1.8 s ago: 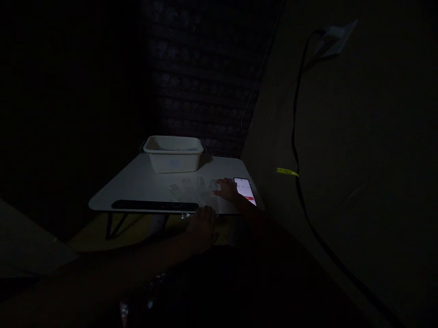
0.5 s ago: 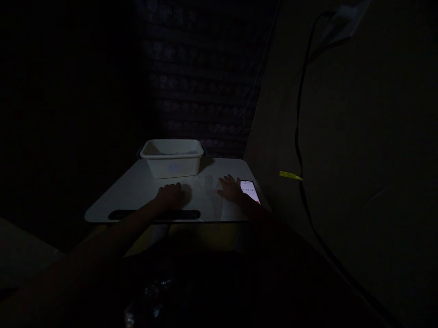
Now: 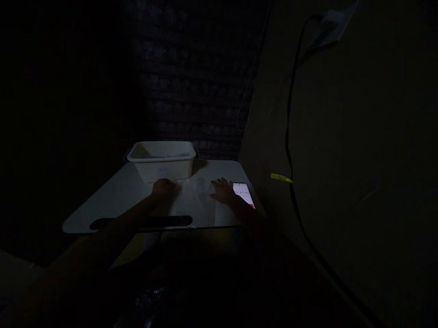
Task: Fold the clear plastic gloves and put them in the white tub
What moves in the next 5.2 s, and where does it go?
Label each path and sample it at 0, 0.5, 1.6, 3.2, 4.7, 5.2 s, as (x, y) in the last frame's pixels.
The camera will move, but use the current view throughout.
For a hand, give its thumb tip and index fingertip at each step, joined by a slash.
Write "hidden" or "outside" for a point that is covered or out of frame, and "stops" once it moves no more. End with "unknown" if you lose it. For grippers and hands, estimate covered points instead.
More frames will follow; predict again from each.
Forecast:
left hand: (176, 187)/(174, 189) (188, 183)/(188, 185) (180, 228)/(189, 223) (181, 206)/(181, 203) stops
right hand: (208, 195)/(211, 182) (207, 195)/(210, 182) (215, 233)/(207, 214) (214, 195)/(215, 199) (215, 202)/(216, 194) unknown

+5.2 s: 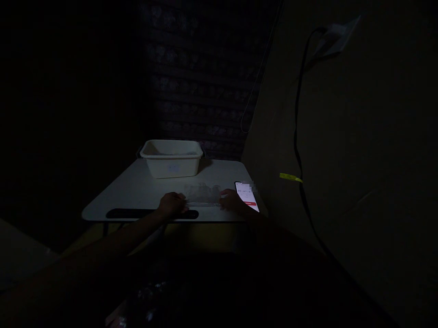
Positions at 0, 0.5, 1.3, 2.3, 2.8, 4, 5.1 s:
clear plastic glove: (203, 195) (205, 195) (205, 196) (201, 187) (200, 196) (204, 203) (201, 208)
left hand: (187, 201)/(186, 201) (192, 194)/(192, 191) (200, 203)/(196, 189) (188, 181)/(189, 183) (190, 191)/(189, 192) (190, 201)/(193, 193) (194, 223)/(194, 200)

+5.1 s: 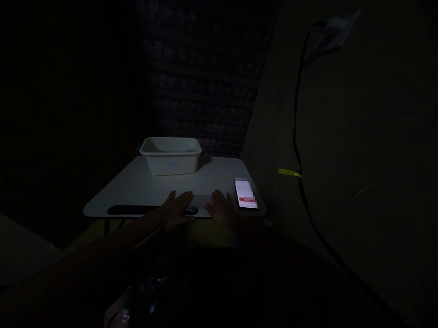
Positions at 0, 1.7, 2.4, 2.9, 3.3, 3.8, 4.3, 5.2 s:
left hand: (194, 219)/(194, 197) (197, 198)/(197, 198) (191, 198)/(197, 196) (199, 205)/(199, 189) (203, 220)/(203, 197) (202, 222)/(200, 197) (195, 218)/(200, 211) (179, 176)/(181, 164)
right hand: (205, 206)/(211, 195) (204, 200)/(207, 199) (208, 198)/(207, 195) (211, 193)/(206, 186) (192, 206)/(193, 195) (195, 208)/(197, 197) (212, 193)/(208, 190) (206, 196)/(205, 197)

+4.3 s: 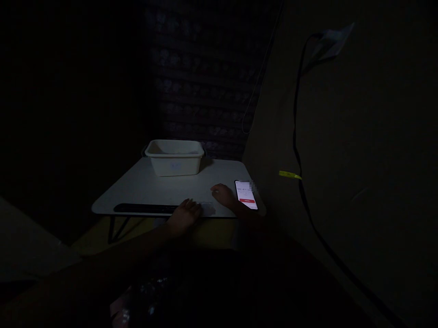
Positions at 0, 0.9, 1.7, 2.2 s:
clear plastic glove: (206, 209) (204, 198) (199, 180) (207, 171)
white plastic tub: (174, 157) (174, 157) (173, 166) (189, 173)
left hand: (197, 218)/(202, 212) (182, 176)/(184, 165) (165, 170)/(168, 171) (176, 182)/(180, 182)
right hand: (213, 194)/(210, 191) (208, 197)/(206, 197) (205, 179)/(204, 178) (211, 168)/(209, 163)

